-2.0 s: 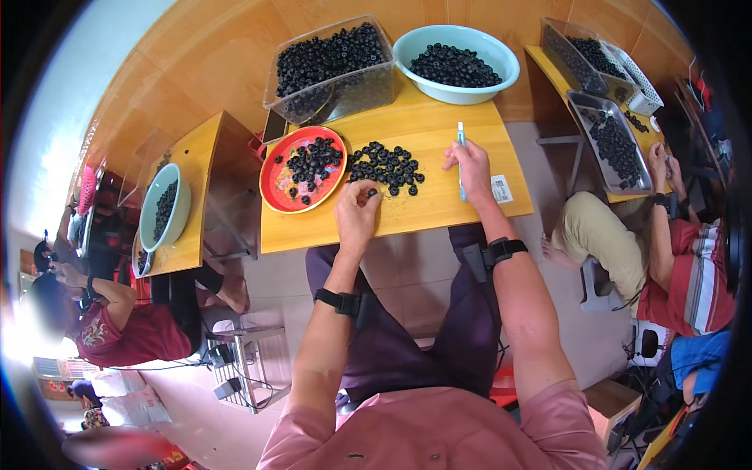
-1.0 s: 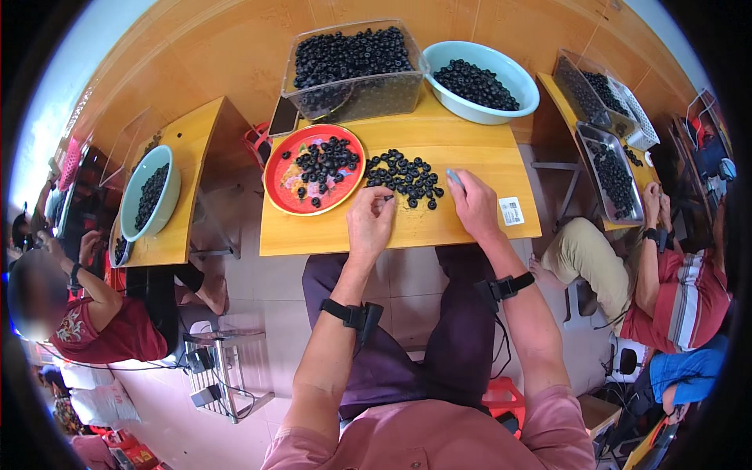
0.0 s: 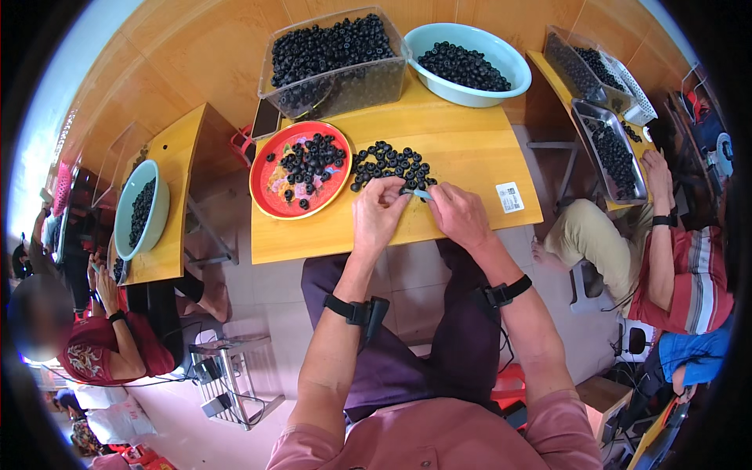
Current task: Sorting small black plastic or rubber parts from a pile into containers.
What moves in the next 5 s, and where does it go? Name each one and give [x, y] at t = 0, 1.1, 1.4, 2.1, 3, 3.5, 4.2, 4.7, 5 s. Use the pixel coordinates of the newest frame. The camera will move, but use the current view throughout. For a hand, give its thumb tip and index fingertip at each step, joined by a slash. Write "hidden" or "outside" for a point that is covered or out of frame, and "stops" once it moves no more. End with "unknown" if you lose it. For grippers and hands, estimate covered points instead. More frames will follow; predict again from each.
left hand: [408, 196]/[400, 183] [408, 197]/[396, 184] [407, 197]/[397, 185] [406, 198]/[397, 187] [407, 198]/[401, 183] [405, 199]/[398, 184] [349, 184]/[344, 171] [405, 199]/[391, 189] [402, 196]/[395, 185]

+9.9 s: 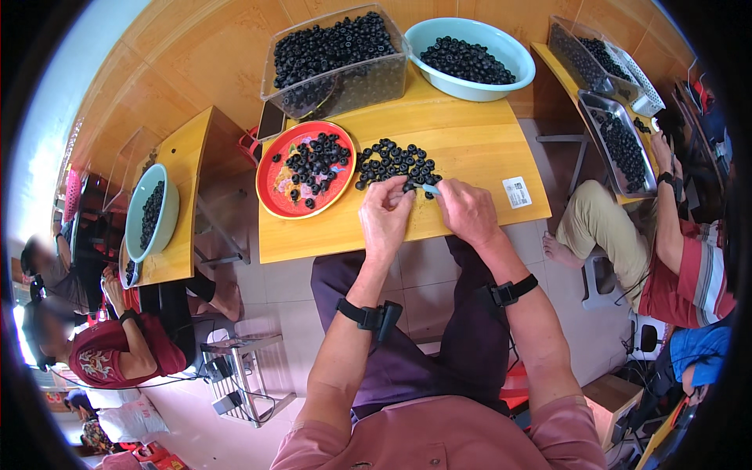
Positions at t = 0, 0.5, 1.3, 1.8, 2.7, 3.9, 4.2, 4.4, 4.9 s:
small black ring part: [409, 187] [412, 190] [387, 189] hidden hidden hidden hidden hidden hidden
left hand: [411, 192]/[403, 178] [415, 195]/[406, 182] [391, 191]/[387, 181] [355, 195]/[358, 178] [411, 195]/[400, 189] [416, 193]/[406, 181] [417, 193]/[406, 183] [413, 196]/[402, 192] [409, 193]/[404, 180]

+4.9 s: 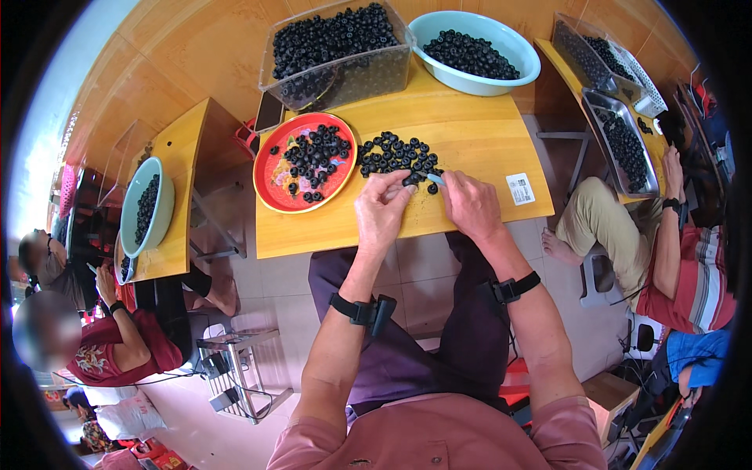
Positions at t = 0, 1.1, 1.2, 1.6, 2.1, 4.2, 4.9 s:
small black ring part: [432, 188] [432, 188] [429, 186] [409, 183] [413, 186] [408, 183] [414, 185]
left hand: [411, 188]/[406, 174] [438, 194]/[424, 184] [437, 194]/[424, 185] [411, 190]/[410, 175] stops

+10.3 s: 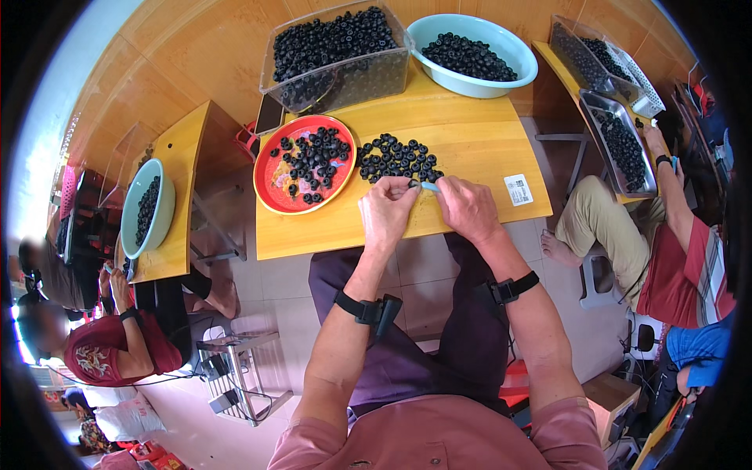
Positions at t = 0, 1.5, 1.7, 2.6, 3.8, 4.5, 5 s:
left hand: [416, 187]/[405, 184] [409, 186]/[403, 175] [407, 185]/[401, 175] [411, 187]/[401, 175] [405, 187]/[398, 177] [394, 184]/[390, 168] [407, 190]/[400, 178]

